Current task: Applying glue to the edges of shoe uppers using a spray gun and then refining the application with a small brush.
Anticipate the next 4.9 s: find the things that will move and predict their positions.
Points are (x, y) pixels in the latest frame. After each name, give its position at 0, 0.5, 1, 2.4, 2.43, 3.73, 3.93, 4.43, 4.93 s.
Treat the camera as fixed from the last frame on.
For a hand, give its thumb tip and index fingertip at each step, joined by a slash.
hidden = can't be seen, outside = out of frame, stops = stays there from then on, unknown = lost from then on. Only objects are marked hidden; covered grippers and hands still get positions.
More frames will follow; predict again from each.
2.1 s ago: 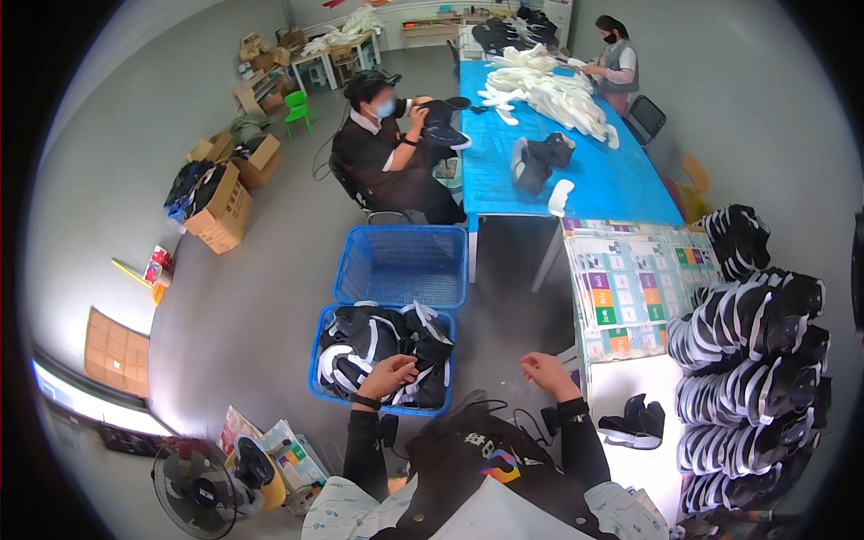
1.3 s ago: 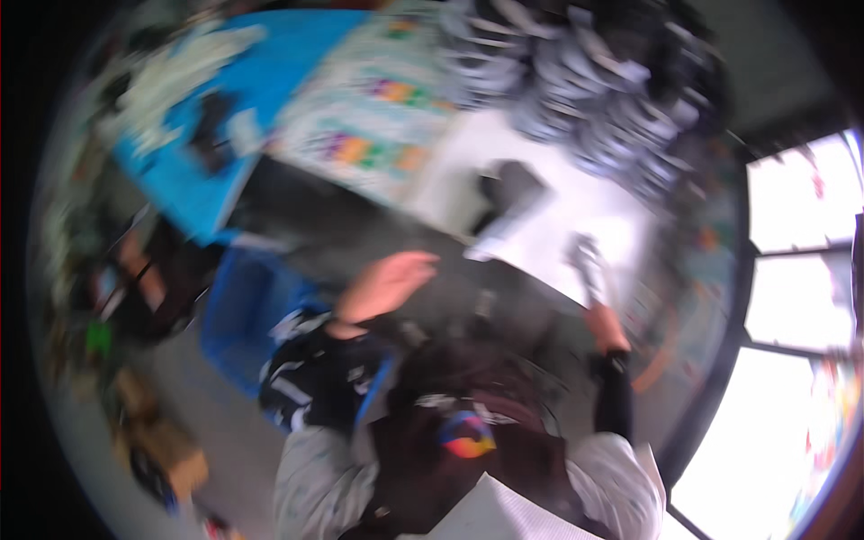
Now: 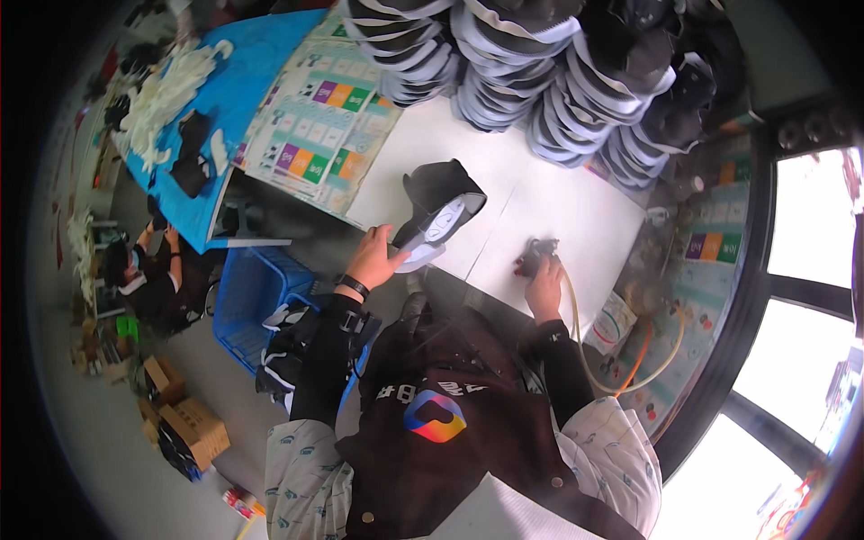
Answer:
black shoe upper with pale lining: (437, 212) (445, 214) (430, 218) (466, 187) (466, 186) (498, 208) (498, 209) (497, 211) (490, 213)
glue spray gun: (539, 256) (538, 256) (538, 258) (551, 259) (552, 260) (521, 242) (518, 244) (526, 240) (516, 244)
left hand: (408, 255)/(392, 227) (407, 239)/(408, 223) (378, 239)/(381, 223) (442, 164)/(450, 156) (446, 162)/(453, 156) (498, 183)/(494, 178) (497, 186)/(494, 181) (497, 189)/(495, 183) (483, 198)/(485, 186)
right hand: (536, 280)/(546, 255) (521, 270)/(533, 252) (474, 216)/(485, 200) (551, 276)/(553, 265) (552, 277)/(555, 266) (527, 259)/(526, 251) stops

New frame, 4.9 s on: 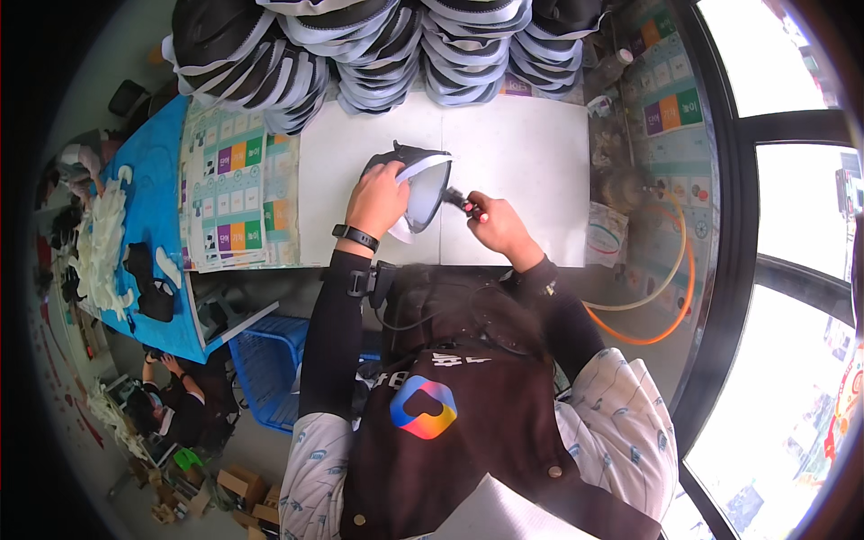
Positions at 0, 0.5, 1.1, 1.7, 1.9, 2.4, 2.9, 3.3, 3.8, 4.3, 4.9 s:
black shoe upper with pale lining: (420, 189) (414, 190) (404, 216) (398, 239) (399, 241) (402, 242) (405, 245) (408, 245) (408, 237) (410, 179) (430, 179)
glue spray gun: (463, 204) (475, 197) (512, 208) (512, 208) (512, 208) (512, 208) (512, 208) (512, 208) (512, 208) (504, 203) (474, 210)
left hand: (404, 179)/(400, 166) (389, 183)/(384, 172) (377, 260)/(375, 238) (367, 201)/(365, 197) (371, 204)/(369, 200) (370, 202)/(368, 202) (368, 222)/(364, 225) (365, 223)/(365, 221) (375, 281)/(379, 267) (389, 177)/(388, 162) (420, 160)/(418, 149)
right hand: (476, 216)/(469, 209) (486, 215)/(488, 204) (448, 185)/(457, 178) (424, 199)/(428, 194) (415, 203)/(417, 196) (423, 196)/(425, 196) (429, 213)/(437, 211) (433, 211)/(436, 208) (446, 208)/(443, 190) (508, 232)/(520, 198) (482, 226)/(474, 222)

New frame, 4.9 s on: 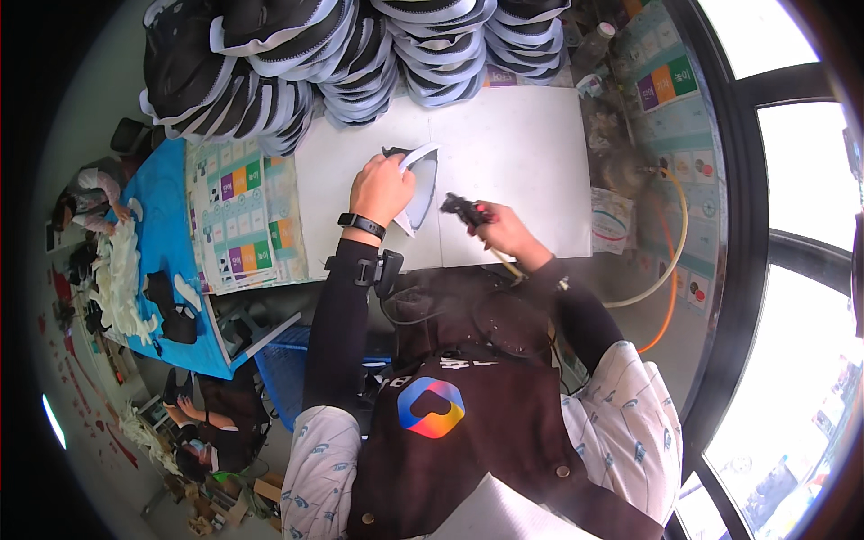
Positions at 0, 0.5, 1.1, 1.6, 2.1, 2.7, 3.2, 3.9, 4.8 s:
black shoe upper with pale lining: (417, 186) (419, 187) (423, 190) (424, 192) (422, 189) (420, 188) (329, 181) (292, 199) (351, 233)
glue spray gun: (466, 212) (462, 197) (478, 204) (505, 207) (519, 211) stops
round glue pot lid with dip tube: (626, 173) (626, 173) (626, 173) (626, 173) (659, 176) (659, 173) (660, 192) (652, 157) (559, 129)
left hand: (404, 169)/(402, 157) (403, 174)/(401, 161) (421, 177)/(420, 141) (409, 179)/(429, 151) (400, 176)/(419, 156) (399, 172)/(409, 147) (278, 207)/(271, 201) (297, 242)/(303, 238) (553, 144)/(541, 154)
right hand: (477, 227)/(470, 222) (473, 210)/(470, 206) (486, 223)/(482, 216) (515, 217)/(523, 192) (660, 175)/(663, 180) (657, 172)/(662, 178) (664, 192)/(664, 198) (631, 173)/(647, 176) (439, 273)/(451, 252)

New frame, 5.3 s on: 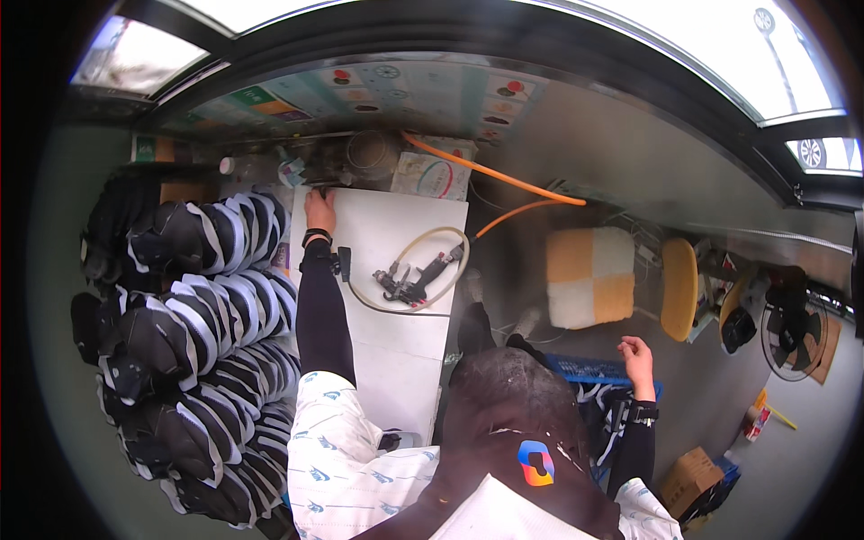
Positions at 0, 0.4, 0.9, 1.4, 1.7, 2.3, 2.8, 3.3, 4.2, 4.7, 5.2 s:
round glue pot lid with dip tube: (320, 189) (327, 217) stops
large square tin with gold top: hidden hidden hidden (430, 200) (430, 200) (434, 211) (517, 296) (615, 321) (630, 293) stops
small red cap: hidden hidden hidden hidden hidden hidden (485, 295) (640, 325) (658, 303) (666, 293) (402, 350)
left hand: (329, 189)/(321, 186) (447, 300)/(452, 302) (449, 318)/(442, 316) (425, 226)/(413, 227) (414, 209)/(403, 211) (417, 218)/(406, 223) (477, 280)/(479, 284) (597, 321)/(590, 329) (619, 269)/(615, 256) (617, 257)/(603, 261) (386, 328)/(376, 334)
right hand: (622, 344)/(621, 338) (591, 357)/(592, 352) (608, 368)/(606, 363) (602, 372)/(602, 370) (594, 388)/(592, 386) (597, 383)/(596, 380) (615, 383)/(616, 377) (630, 364)/(629, 357) (642, 350)/(641, 345) stops

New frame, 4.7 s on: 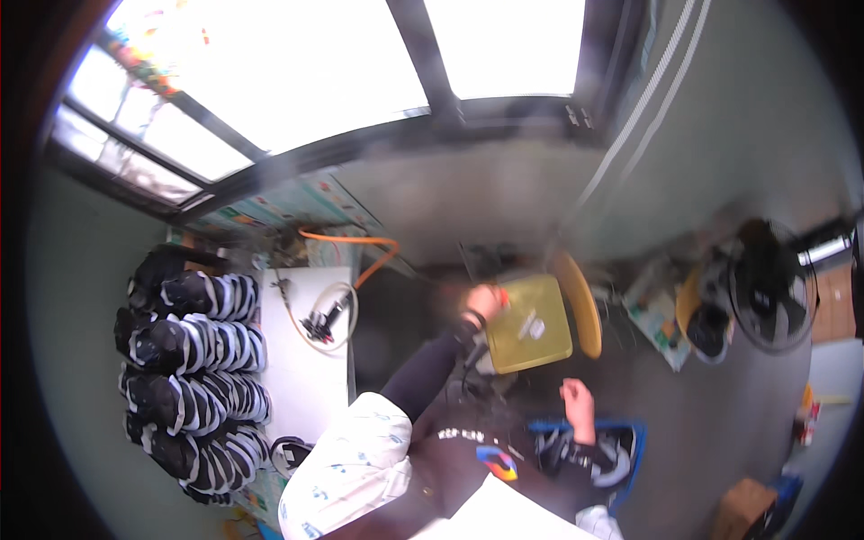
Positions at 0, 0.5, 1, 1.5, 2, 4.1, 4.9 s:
large square tin with gold top: (524, 324) (524, 324) (524, 324) (531, 322) (532, 333) (316, 242) (317, 244)
small red cap: (499, 296) (322, 369) (320, 375) (322, 364) (322, 364) hidden hidden
left hand: (503, 291)/(495, 299) (328, 364)/(324, 370) (335, 375)/(320, 382) (539, 329)/(523, 318) (538, 319)/(528, 328) (272, 238)/(275, 238) (275, 238)/(278, 238)
right hand: (566, 387)/(566, 383) (569, 387)/(568, 383) (538, 385)/(538, 381) (558, 387)/(558, 383) (580, 363)/(570, 365) (377, 276)/(379, 284) (374, 283)/(377, 294)

